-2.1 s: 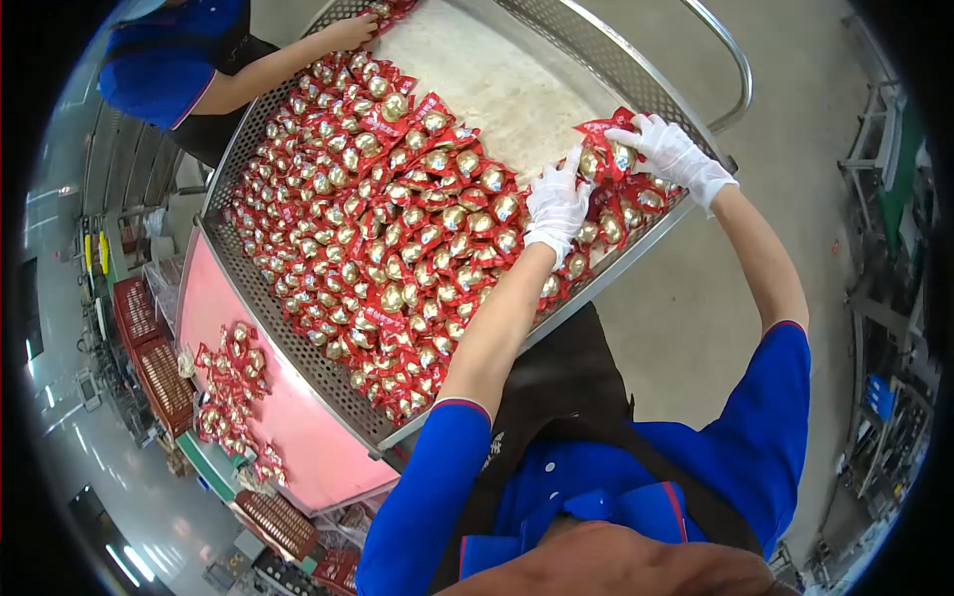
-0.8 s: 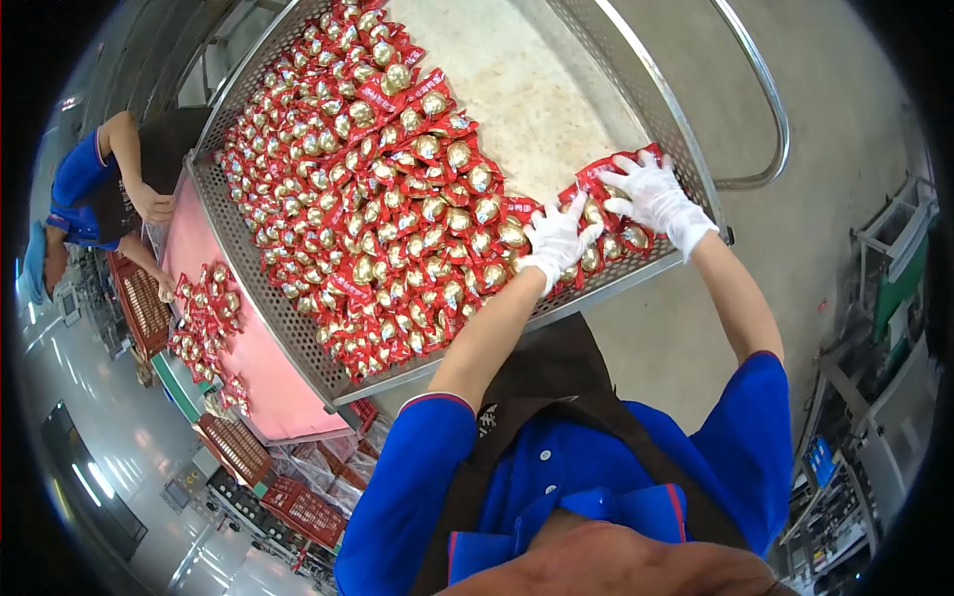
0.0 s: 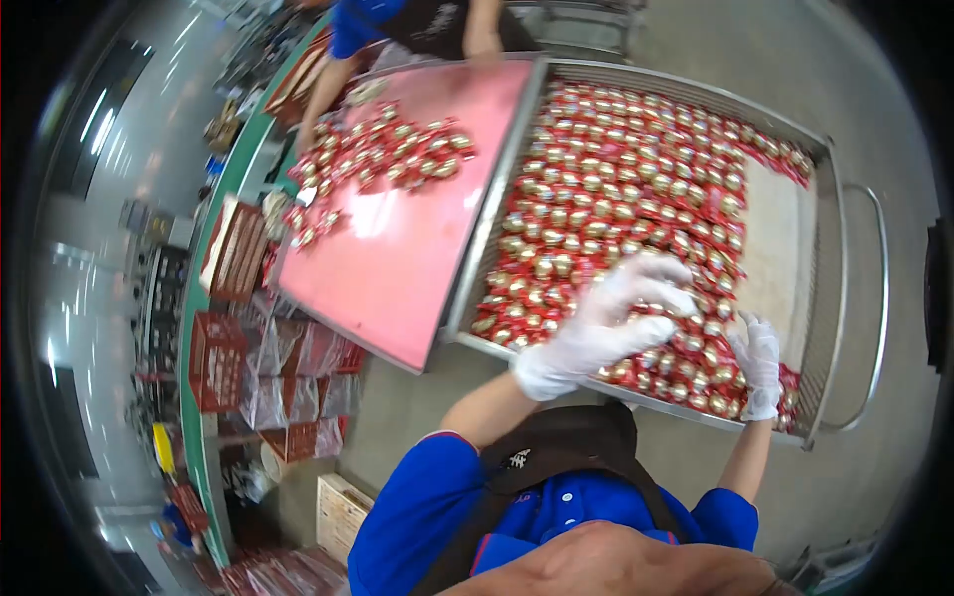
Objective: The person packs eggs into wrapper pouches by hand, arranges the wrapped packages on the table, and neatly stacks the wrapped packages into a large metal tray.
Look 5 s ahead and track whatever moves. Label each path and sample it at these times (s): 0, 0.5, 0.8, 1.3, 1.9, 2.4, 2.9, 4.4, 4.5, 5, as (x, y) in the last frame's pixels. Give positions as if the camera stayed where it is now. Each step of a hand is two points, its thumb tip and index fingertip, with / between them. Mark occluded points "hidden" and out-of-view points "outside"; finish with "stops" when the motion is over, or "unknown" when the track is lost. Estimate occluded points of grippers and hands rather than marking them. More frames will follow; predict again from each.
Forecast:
bunch of red and gold egg pouches: hidden hidden hidden hidden (338, 235) (327, 238) (324, 237) (325, 241) (322, 238) (316, 242)
left hand: (664, 342)/(682, 324) (165, 414)/(153, 407) (148, 369)/(140, 360) (213, 243)/(218, 232) (325, 253)/(325, 246) (307, 220)/(303, 208) (316, 245)/(312, 229) (321, 257)/(323, 237) (319, 257)/(319, 237) (317, 269)/(314, 248)
right hand: (729, 337)/(741, 314) (380, 302)/(373, 276) (373, 278)/(369, 256) (334, 249)/(335, 235) (336, 244)/(348, 228) (326, 198)/(321, 189) (345, 232)/(355, 228) (355, 254)/(343, 235) (352, 248)/(338, 229) (347, 255)/(338, 237)

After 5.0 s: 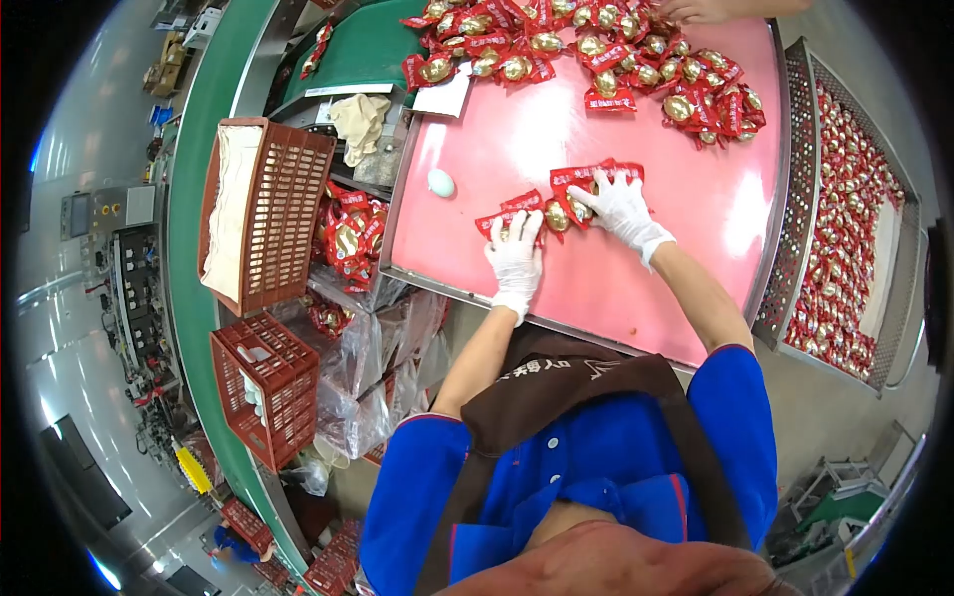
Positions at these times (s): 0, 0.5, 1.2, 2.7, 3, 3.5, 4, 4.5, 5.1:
bunch of red and gold egg pouches: (560, 206) (567, 201) (817, 369) (858, 336) (862, 334) (861, 331) (861, 331) hidden hidden
pile of red and gold egg pouches: hidden hidden hidden hidden hidden (471, 35) (471, 35) (471, 35) (492, 19)
left hand: (533, 245)/(536, 212) (545, 225)/(556, 190) (801, 379)/(834, 379) (864, 353)/(867, 329) (868, 356)/(874, 335) (814, 423)/(813, 405) (717, 389)/(711, 361) (478, 148)/(464, 129) (509, 28)/(481, 17)
right hand: (593, 222)/(573, 189) (590, 232)/(581, 194) (812, 404)/(839, 393) (867, 359)/(874, 335) (870, 359)/(875, 335) (833, 377)/(836, 356) (755, 343)/(753, 313) (636, 267)/(637, 225) (632, 271)/(634, 233)

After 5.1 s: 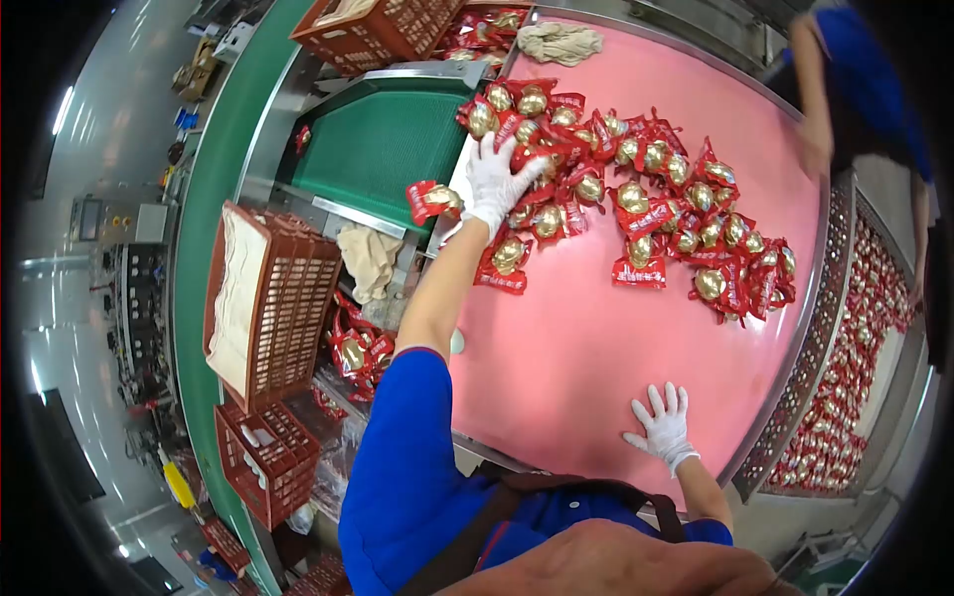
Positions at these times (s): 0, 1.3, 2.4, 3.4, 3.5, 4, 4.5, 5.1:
bunch of red and gold egg pouches: hidden (610, 427) (642, 445) (648, 478) (651, 477) (662, 485) (642, 474) (648, 438)
red and gold egg pouch: hidden hidden (707, 424) (691, 477) (766, 451) (637, 471) (359, 462) hidden
pile of red and gold egg pouches: (525, 156) (670, 359) hidden hidden hidden hidden hidden hidden
left hand: (543, 167)/(512, 140) (584, 425)/(601, 411) (599, 441)/(599, 416) (613, 475)/(615, 453) (617, 480)/(620, 458) (634, 488)/(642, 460) (389, 463)/(370, 452) (552, 422)/(548, 404)
right hand: (625, 436)/(635, 404) (671, 427)/(688, 405) (686, 430)/(701, 416) (720, 464)/(732, 451) (725, 460)/(739, 446) (630, 482)/(640, 461) (625, 492)/(627, 472) (668, 459)/(680, 435)

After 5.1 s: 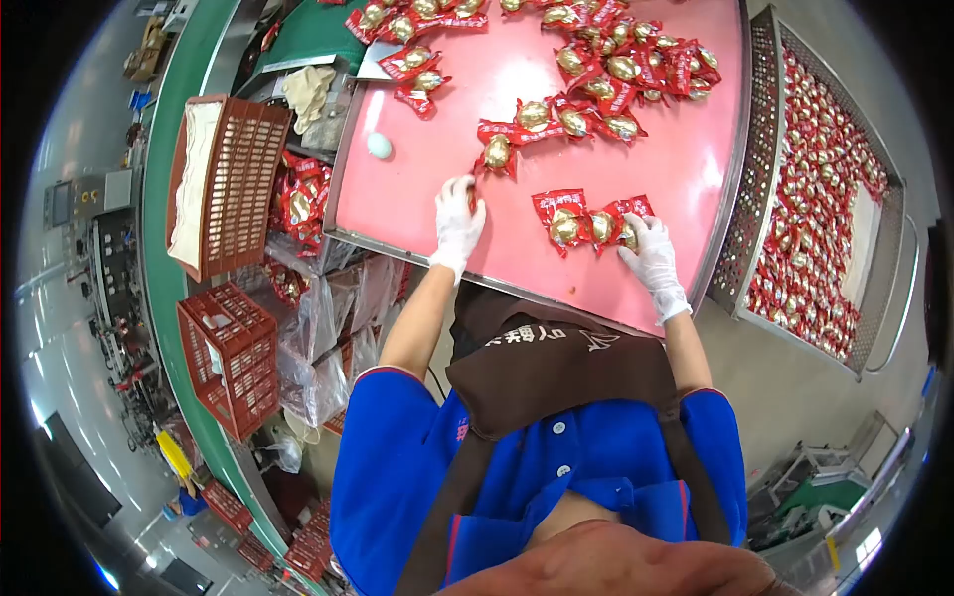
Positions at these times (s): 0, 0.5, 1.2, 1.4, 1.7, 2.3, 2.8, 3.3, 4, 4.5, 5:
bunch of red and gold egg pouches: (595, 223) (553, 222) hidden hidden hidden (568, 233) (617, 249) (817, 281) (888, 270) (851, 298) (850, 306)
left hand: (483, 204)/(473, 179) (544, 254)/(544, 203) (500, 243)/(497, 221) (528, 264)/(516, 221) (566, 249)/(564, 223) (555, 249)/(563, 235) (610, 279)/(624, 268) (817, 315)/(828, 306) (878, 277)/(896, 271) (848, 305)/(857, 292) (850, 311)/(850, 297)
right hand: (624, 250)/(629, 214) (624, 207)/(627, 170) (642, 234)/(656, 218) (633, 247)/(652, 213) (611, 245)/(601, 206) (610, 242)/(593, 210) (665, 254)/(652, 227) (827, 295)/(839, 273) (886, 293)/(898, 276) (852, 318)/(856, 298) (853, 318)/(856, 301)

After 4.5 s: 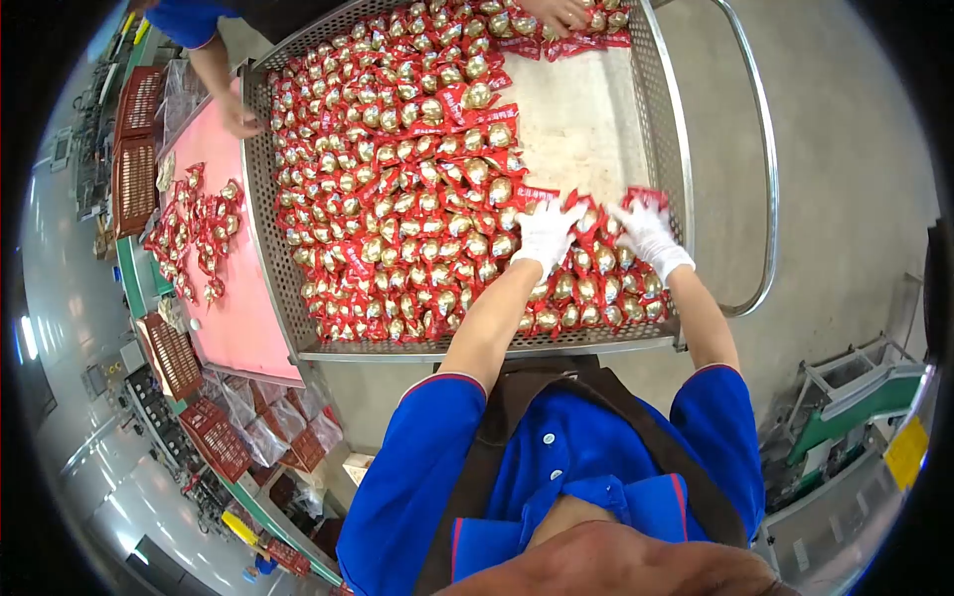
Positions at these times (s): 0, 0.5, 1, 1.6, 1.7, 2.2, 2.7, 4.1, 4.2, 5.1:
left hand: (570, 237)/(583, 207) (582, 243)/(579, 220) (463, 367)/(458, 343) (340, 442)/(335, 431) (325, 434)/(322, 424) (241, 392)/(239, 383) (203, 303)/(201, 295) (204, 318)/(203, 314) (209, 318)/(209, 314) (217, 332)/(201, 318)
right hand: (622, 243)/(609, 209) (608, 248)/(605, 216) (582, 245)/(590, 210) (280, 391)/(267, 375) (270, 369)/(259, 354) (229, 335)/(224, 320) (213, 298)/(206, 285) (193, 281)/(189, 278) (201, 263)/(200, 261) (232, 305)/(242, 302)

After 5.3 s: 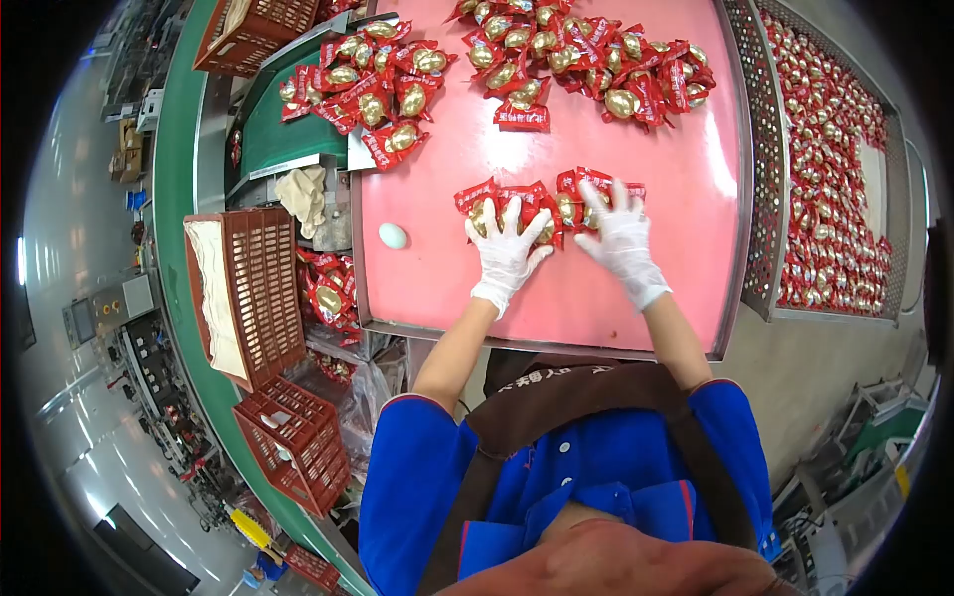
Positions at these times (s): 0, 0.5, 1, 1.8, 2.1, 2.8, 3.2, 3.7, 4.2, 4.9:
bunch of red and gold egg pouches: (552, 210) (547, 208) (555, 207) (866, 339) (881, 299) (873, 229) stops
left hand: (546, 250)/(544, 213) (538, 242)/(535, 201) (531, 241)/(540, 201) (853, 346)/(878, 339) (873, 308)/(890, 294) (872, 238)/(877, 223) (878, 257)/(877, 229) (873, 313)/(873, 292) (741, 421)/(732, 411) (481, 258)/(456, 232)
right hand: (581, 232)/(589, 186) (580, 240)/(565, 203) (590, 230)/(576, 202) (864, 368)/(882, 355) (882, 328)/(897, 311) (883, 247)/(883, 228) (879, 258)/(882, 234) (877, 241)/(881, 227) (786, 352)/(784, 336) (613, 299)/(602, 258)

